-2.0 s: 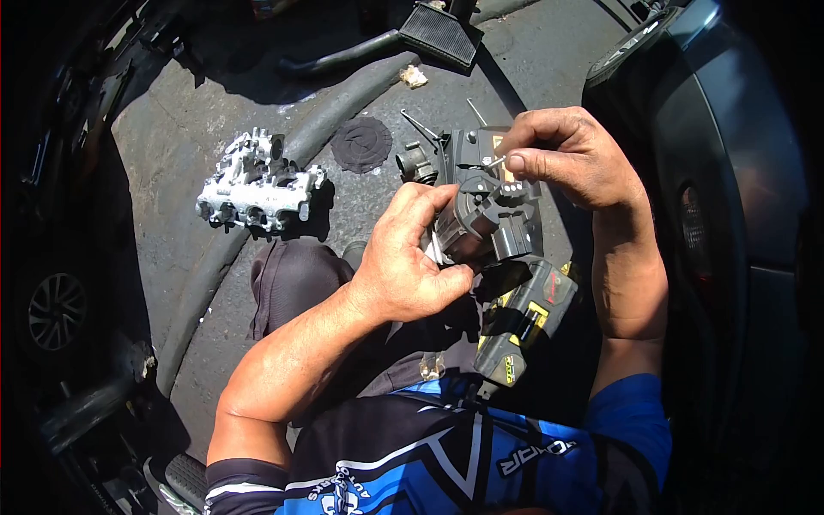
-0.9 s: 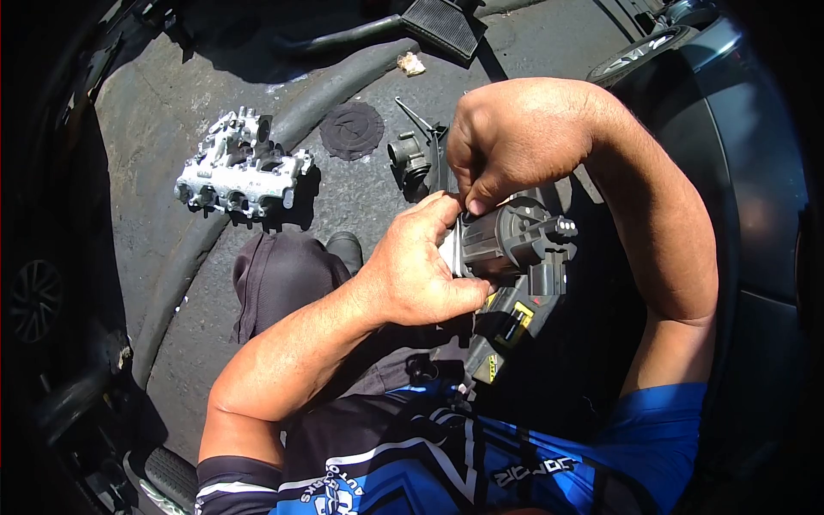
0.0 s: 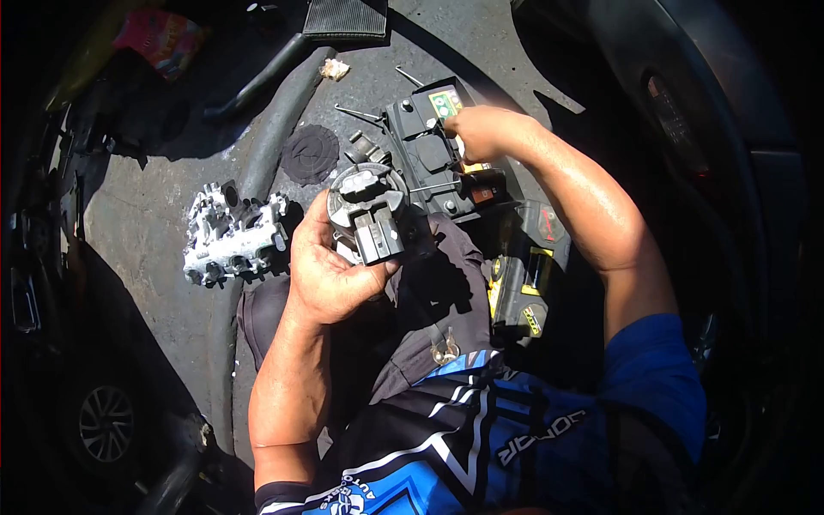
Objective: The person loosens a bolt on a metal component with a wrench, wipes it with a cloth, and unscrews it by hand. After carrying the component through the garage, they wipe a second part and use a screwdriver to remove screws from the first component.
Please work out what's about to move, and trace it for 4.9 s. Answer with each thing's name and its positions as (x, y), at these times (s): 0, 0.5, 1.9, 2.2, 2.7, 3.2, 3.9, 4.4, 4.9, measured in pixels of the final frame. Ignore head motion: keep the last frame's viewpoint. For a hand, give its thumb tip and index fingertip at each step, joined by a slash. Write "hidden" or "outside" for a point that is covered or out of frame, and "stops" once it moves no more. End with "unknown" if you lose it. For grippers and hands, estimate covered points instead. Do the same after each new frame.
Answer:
black and silver metal valve component: (372, 211) (334, 205) (375, 195) (376, 195) (378, 188) (385, 188) (392, 187) (402, 186) (432, 213)
screwdriver with thick black grip: (476, 178) (449, 159) outside outside (447, 4) (461, 34) (484, 47) (510, 96) (590, 133)
left hand: (387, 262)/(376, 191) (359, 264)/(341, 183) (385, 237)/(374, 170) (386, 233)/(374, 173) (388, 232)/(375, 169) (385, 229)/(381, 165) (393, 233)/(386, 166) (402, 238)/(390, 165) (423, 267)/(407, 191)
right hand: (461, 159)/(454, 139) (479, 171)/(474, 144) outside (424, 4)/outside (416, 90)/(395, 60) (443, 122)/(421, 70) (466, 128)/(420, 85) (459, 161)/(435, 111) (553, 177)/(535, 130)

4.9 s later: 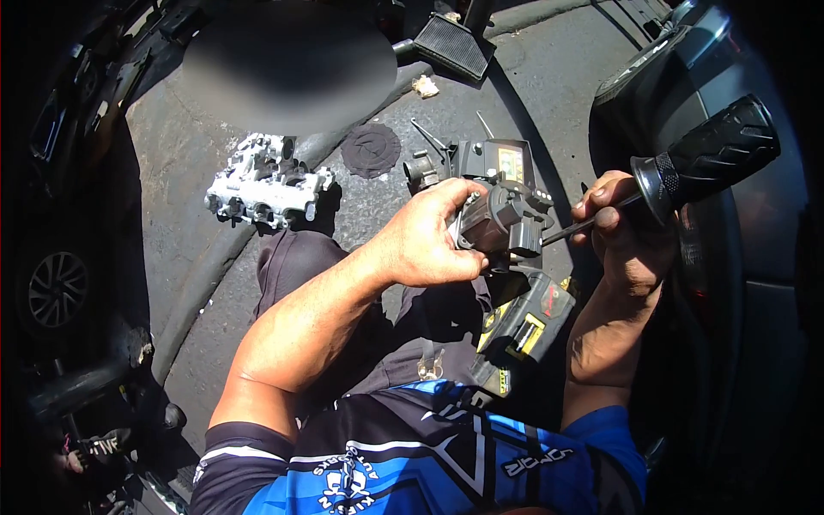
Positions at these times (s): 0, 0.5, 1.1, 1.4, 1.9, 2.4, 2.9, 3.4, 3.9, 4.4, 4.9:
black and silver metal valve component: (500, 221) (504, 228) (491, 225) (521, 240) (510, 234) (527, 242) (537, 241) (529, 238) (511, 222) (407, 235) (345, 198)
screwdriver with thick black grip: (657, 188) (574, 90) (555, 89) (615, 116) (613, 140) (634, 153) (636, 137) (642, 145) (627, 108) (532, 180) (519, 185)
left hand: (475, 260)/(485, 197) (475, 265)/(487, 200) (464, 265)/(476, 197) (490, 276)/(497, 206) (490, 277)/(494, 206) (503, 284)/(513, 213) (506, 286)/(513, 217) (504, 283)/(513, 213) (488, 252)/(501, 190) (425, 274)/(422, 199) (370, 238)/(350, 167)
right hand: (620, 214)/(614, 186) (565, 126)/(549, 114) (541, 136)/(537, 123) (591, 167)/(570, 129) (574, 172)/(566, 150) (584, 178)/(574, 143) (603, 168)/(583, 127) (600, 172)/(580, 145) (570, 125)/(544, 109) (528, 198)/(527, 201) (475, 179)/(485, 179)

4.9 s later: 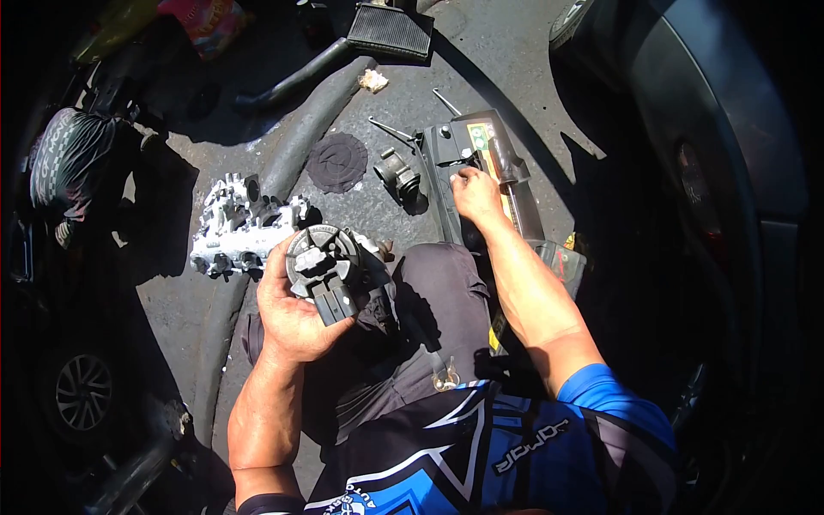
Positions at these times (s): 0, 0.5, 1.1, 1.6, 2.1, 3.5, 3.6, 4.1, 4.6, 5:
black and silver metal valve component: (327, 268) (433, 279) (436, 267) (453, 269) (429, 260) (388, 257) (401, 260) (428, 261) (431, 262) (418, 263)
left hand: (366, 302)/(322, 232) (420, 317)/(391, 255) (426, 311)/(401, 249) (441, 311)/(417, 252) (446, 298)/(429, 234) (379, 294)/(348, 233) (393, 297)/(364, 232) (418, 303)/(395, 242) (421, 303)/(398, 239) (414, 300)/(395, 231)
right hand: (460, 175)/(471, 172) (442, 191)/(454, 187) (461, 195)/(472, 191) (466, 196)/(476, 191) (477, 185)/(484, 180) (465, 181)/(468, 175) (473, 180)/(476, 174) (478, 183)/(481, 177) (474, 188)/(478, 182) (477, 194)/(480, 189)

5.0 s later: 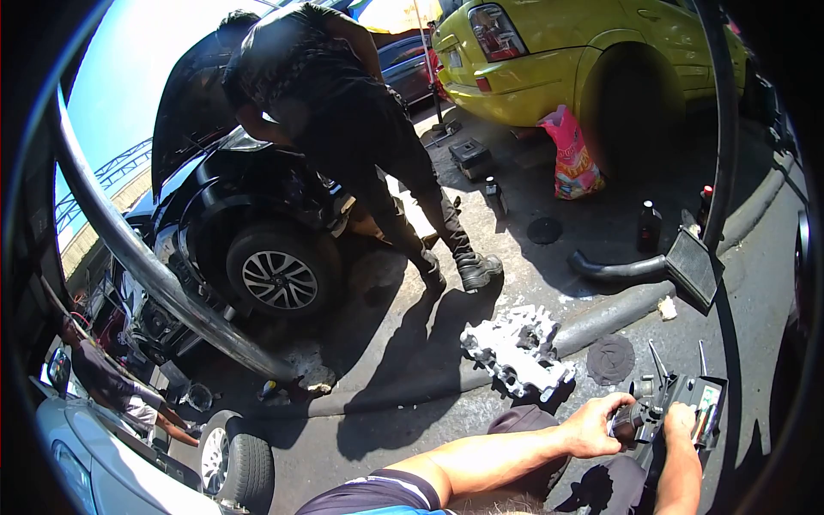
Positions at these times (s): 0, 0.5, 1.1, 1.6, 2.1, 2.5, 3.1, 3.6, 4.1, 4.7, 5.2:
black and silver metal valve component: (631, 424) (630, 418) (627, 415) (631, 386) (627, 393) (629, 383) (635, 390) (651, 399) (673, 400) (662, 385) (682, 331)
small silver screw: hidden hidden hidden (666, 390) (662, 379) (658, 371) (665, 427) (688, 426) hidden hidden hidden
left hand: (614, 442)/(633, 400) (614, 438)/(629, 397) (614, 445)/(627, 402) (627, 411)/(637, 382) (619, 419)/(635, 388) (627, 411)/(637, 376) (623, 427)/(642, 377) (634, 435)/(651, 385) (655, 432)/(660, 383) (650, 418)/(662, 372) (670, 362)/(685, 315)
right hand: (673, 420)/(677, 418) (672, 413)/(676, 411) (675, 417)/(677, 416) (671, 377)/(668, 372) (652, 386)/(653, 375) (663, 384)/(662, 374) (674, 430)/(672, 423) (687, 433)/(691, 421) (657, 424)/(664, 413) (697, 441)/(703, 442) (703, 440)/(704, 442)

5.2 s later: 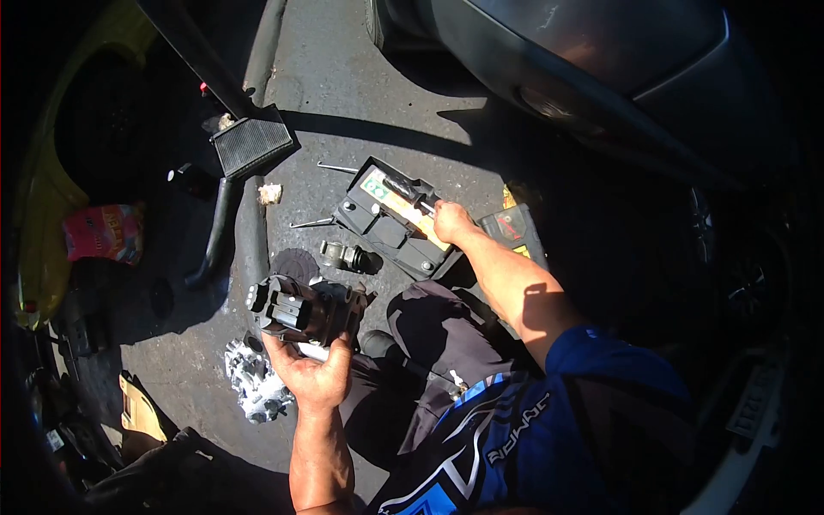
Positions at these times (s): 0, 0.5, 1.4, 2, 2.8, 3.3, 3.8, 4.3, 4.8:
black and silver metal valve component: (306, 313) (400, 246) hidden hidden hidden hidden hidden hidden hidden
screwdriver with thick black grip: (420, 201) (501, 273) hidden hidden hidden hidden hidden hidden hidden
left hand: (338, 340)/(288, 304) (416, 316)/(361, 184) unknown
right hand: (437, 217)/(438, 214) (500, 292)/(496, 297) (755, 410)/(755, 408) unknown

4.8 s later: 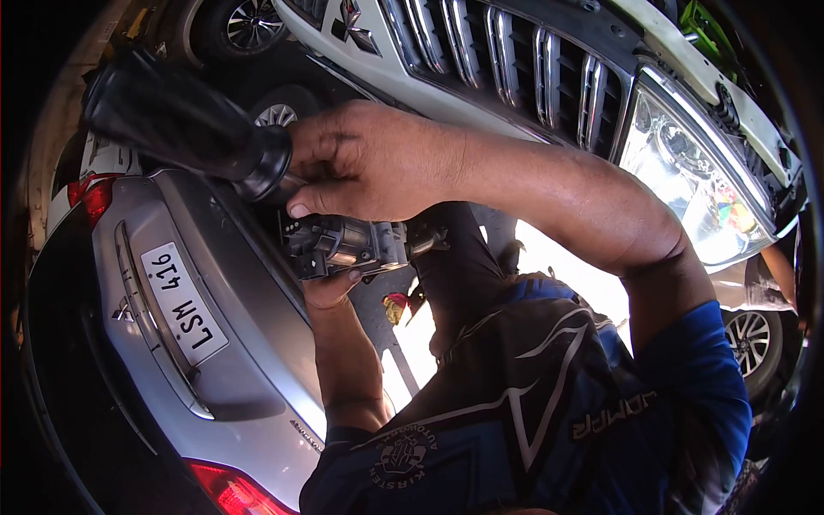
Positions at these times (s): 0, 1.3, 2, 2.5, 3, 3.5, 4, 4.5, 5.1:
black and silver metal valve component: (348, 246) (341, 237) (377, 236) (389, 226) (390, 233) (405, 216) (404, 195) (399, 184) (391, 211)
screwdriver with thick black grip: (261, 164) (281, 124) (365, 100) (324, 112) (322, 153) (320, 128) (332, 89) (313, 83) (316, 130)
left hand: (355, 276)/(331, 210) (356, 268)/(327, 209) (384, 270)/(371, 202) (374, 258)/(376, 191) (375, 262)/(378, 193) (378, 219)/(371, 156) (371, 193)/(374, 136) (369, 186)/(372, 132) (364, 220)/(366, 155)
right hand: (301, 201)/(290, 190) (304, 182)/(311, 168) (368, 160)/(352, 149) (335, 186)/(318, 178) (339, 215)/(330, 216) (330, 183)/(333, 185) (328, 148)/(328, 147) (329, 118)/(340, 128) (320, 172)/(310, 176)

